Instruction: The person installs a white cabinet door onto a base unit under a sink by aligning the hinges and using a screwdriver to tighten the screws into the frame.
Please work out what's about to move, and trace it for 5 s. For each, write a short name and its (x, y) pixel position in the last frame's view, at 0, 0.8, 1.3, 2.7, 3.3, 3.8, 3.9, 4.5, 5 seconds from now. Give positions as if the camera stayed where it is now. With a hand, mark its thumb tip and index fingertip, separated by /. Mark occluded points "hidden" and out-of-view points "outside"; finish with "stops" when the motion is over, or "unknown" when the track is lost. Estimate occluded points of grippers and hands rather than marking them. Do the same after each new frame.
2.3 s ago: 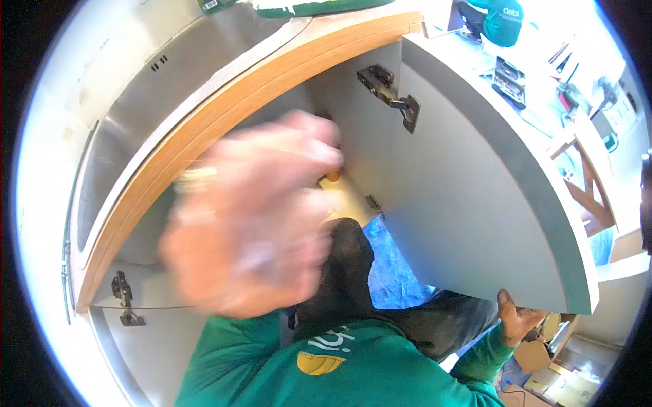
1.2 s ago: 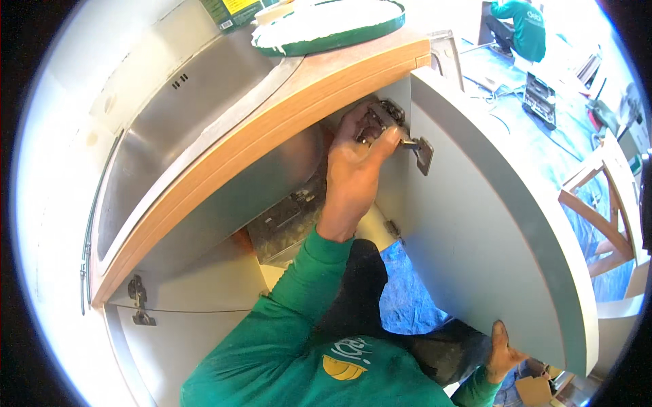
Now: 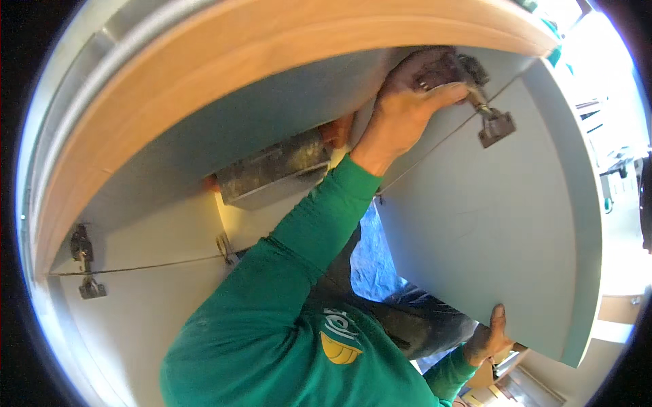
white cabinet door with metal hinges: (494, 212) (494, 218) (478, 210) (471, 227) (480, 224) (484, 221) (485, 224) (485, 218) (494, 212)
left hand: (464, 92)/(453, 57) (444, 77)/(450, 60) (442, 73)/(438, 71) outside/(240, 17) (470, 77)/(457, 64) (456, 71)/(454, 72) (453, 71)/(454, 72) (442, 66)/(447, 63) (455, 64)/(463, 75)
right hand: (494, 311)/(511, 305) (493, 318)/(523, 312) (477, 311)/(496, 304) (436, 323)/(444, 308) (465, 317)/(479, 307) (475, 313)/(492, 303) (473, 313)/(490, 304) (479, 311)/(494, 304) (491, 309)/(506, 302)

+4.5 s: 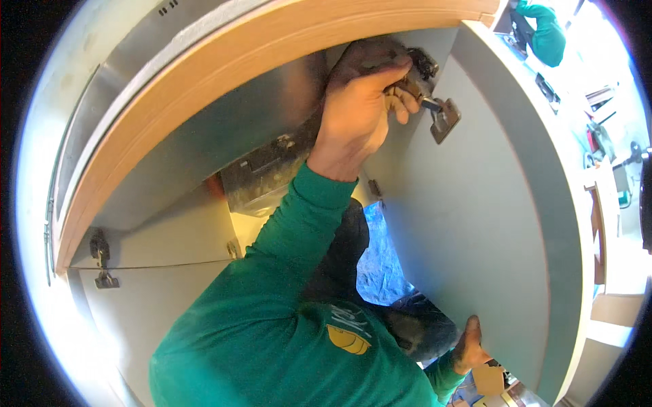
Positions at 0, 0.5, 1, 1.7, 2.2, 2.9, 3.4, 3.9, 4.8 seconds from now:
white cabinet door with metal hinges: (483, 219) (493, 212) (496, 228) (492, 225) (472, 230) (470, 229) (487, 219) (474, 249) (478, 235)
left hand: (400, 63)/(408, 59) (413, 58)/(426, 68) (416, 72)/(406, 65) (417, 67)/(407, 53) (410, 69)/(397, 52) (398, 63)/(405, 55) (414, 65)/(412, 51) (395, 88)/(403, 75) (405, 90)/(396, 70)
right hand: (475, 317)/(491, 311) (490, 316)/(505, 309) (491, 320)/(508, 313) (472, 329)/(498, 323) (446, 332)/(458, 330) (440, 329)/(451, 324) (461, 318)/(481, 312) (458, 337)/(468, 332) (464, 337)/(473, 334)

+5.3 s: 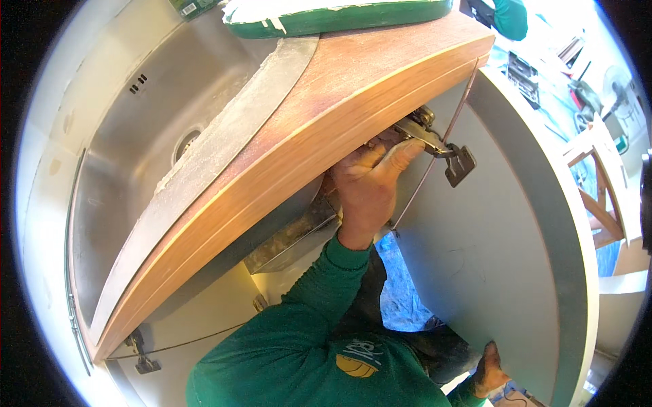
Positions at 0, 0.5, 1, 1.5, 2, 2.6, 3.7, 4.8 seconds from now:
left hand: (407, 150)/(385, 126) (407, 139)/(385, 119) (400, 132)/(386, 115) (386, 118)/(389, 110) (377, 103)/(392, 113) (372, 107)/(389, 100) (374, 113)/(384, 104) (390, 223)/(389, 205)
right hand: (499, 340)/(512, 336) (490, 341)/(502, 336) (480, 346)/(495, 339) (479, 348)/(493, 339) (491, 348)/(503, 341) (489, 341)/(510, 331) (499, 341)/(521, 331) (499, 348)/(513, 339)

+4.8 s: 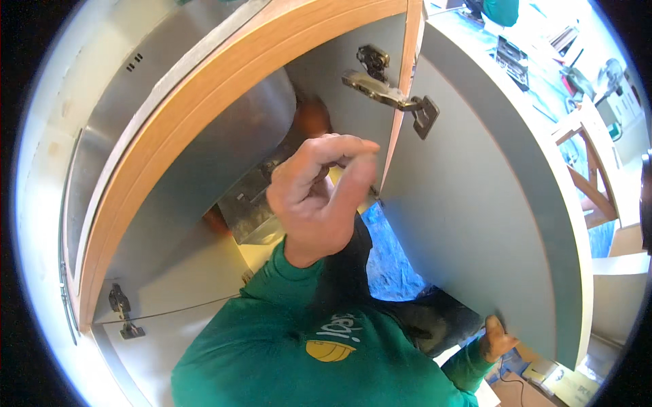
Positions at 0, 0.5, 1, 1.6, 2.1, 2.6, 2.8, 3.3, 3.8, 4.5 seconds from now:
white cabinet door with metal hinges: (481, 209) (489, 215) (489, 215) (489, 215) (489, 215) (489, 215) (487, 216) (477, 203) (473, 195) (467, 201)
left hand: (358, 152)/(357, 135) (125, 234)/(145, 149) (67, 93)/(109, 32) unknown
right hand: (490, 313)/(504, 303) (529, 293)/(547, 274) (538, 269)/(551, 243) unknown

